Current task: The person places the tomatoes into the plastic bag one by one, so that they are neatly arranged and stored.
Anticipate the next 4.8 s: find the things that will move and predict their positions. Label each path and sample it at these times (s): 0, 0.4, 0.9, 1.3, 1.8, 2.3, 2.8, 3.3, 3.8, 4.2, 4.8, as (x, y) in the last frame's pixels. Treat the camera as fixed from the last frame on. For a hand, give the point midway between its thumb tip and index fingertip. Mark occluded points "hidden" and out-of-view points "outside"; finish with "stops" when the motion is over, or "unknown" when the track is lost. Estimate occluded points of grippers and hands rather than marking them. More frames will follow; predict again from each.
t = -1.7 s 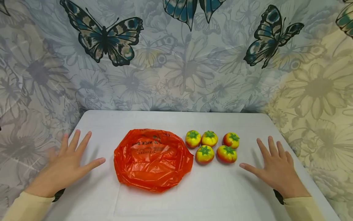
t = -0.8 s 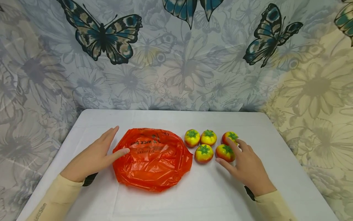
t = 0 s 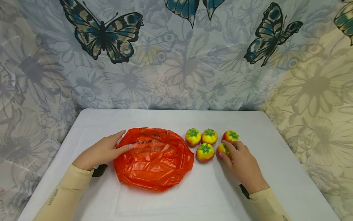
yellow-red tomato: (226, 152) (226, 153) (226, 154) (222, 148) (201, 137) (162, 135) (145, 138) (140, 142) (140, 143) (139, 144) (141, 147)
right hand: (227, 149) (225, 150) (225, 152) (222, 146) (200, 135) (161, 135) (142, 140) (138, 143) (137, 144) (136, 144) (154, 142)

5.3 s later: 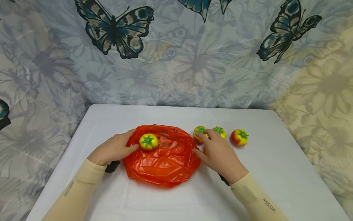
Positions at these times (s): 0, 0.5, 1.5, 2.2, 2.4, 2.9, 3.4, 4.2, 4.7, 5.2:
yellow-red tomato: (212, 151) (212, 151) (214, 151) (210, 147) (208, 145) (194, 136) (175, 134) (167, 137) (166, 139) (165, 140)
right hand: (200, 144) (212, 151) (214, 152) (212, 149) (209, 146) (194, 138) (175, 135) (167, 137) (165, 139) (165, 141)

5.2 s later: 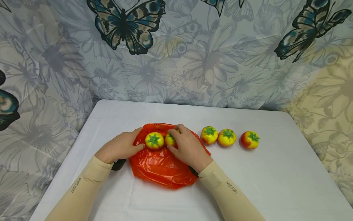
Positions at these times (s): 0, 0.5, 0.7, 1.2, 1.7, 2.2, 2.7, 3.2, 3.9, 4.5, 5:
right hand: (173, 141) (172, 141) (172, 142) (172, 142) (189, 138) (229, 132) (248, 130) (250, 133) (250, 135) (252, 135) (250, 132)

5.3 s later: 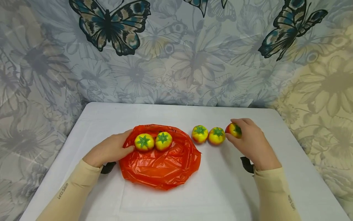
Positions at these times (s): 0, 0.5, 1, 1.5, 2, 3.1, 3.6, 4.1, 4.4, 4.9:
yellow-red tomato: (234, 131) (223, 133) (193, 138) (159, 151) (147, 158) (142, 164) stops
right hand: (234, 128) (221, 131) (189, 138) (154, 153) (142, 161) (137, 168) (137, 168) (136, 168) (144, 160) (196, 137)

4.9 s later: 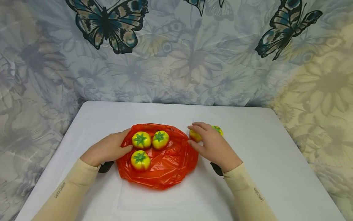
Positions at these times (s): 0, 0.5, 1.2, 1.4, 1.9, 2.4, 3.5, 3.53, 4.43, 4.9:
yellow-red tomato: (215, 133) (215, 133) (215, 135) (215, 135) (214, 135) (217, 134) (214, 131) (213, 131) (181, 143) (162, 157)
right hand: (193, 136) (213, 131) (214, 132) unknown

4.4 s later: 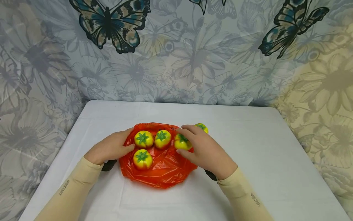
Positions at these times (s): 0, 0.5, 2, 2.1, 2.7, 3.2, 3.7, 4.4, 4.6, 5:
yellow-red tomato: (183, 142) (164, 156) (161, 168) (161, 168) (162, 168) (162, 165) stops
right hand: (181, 142) (162, 156) (159, 170) (159, 170) (159, 169) (163, 162) (193, 131) (200, 130) stops

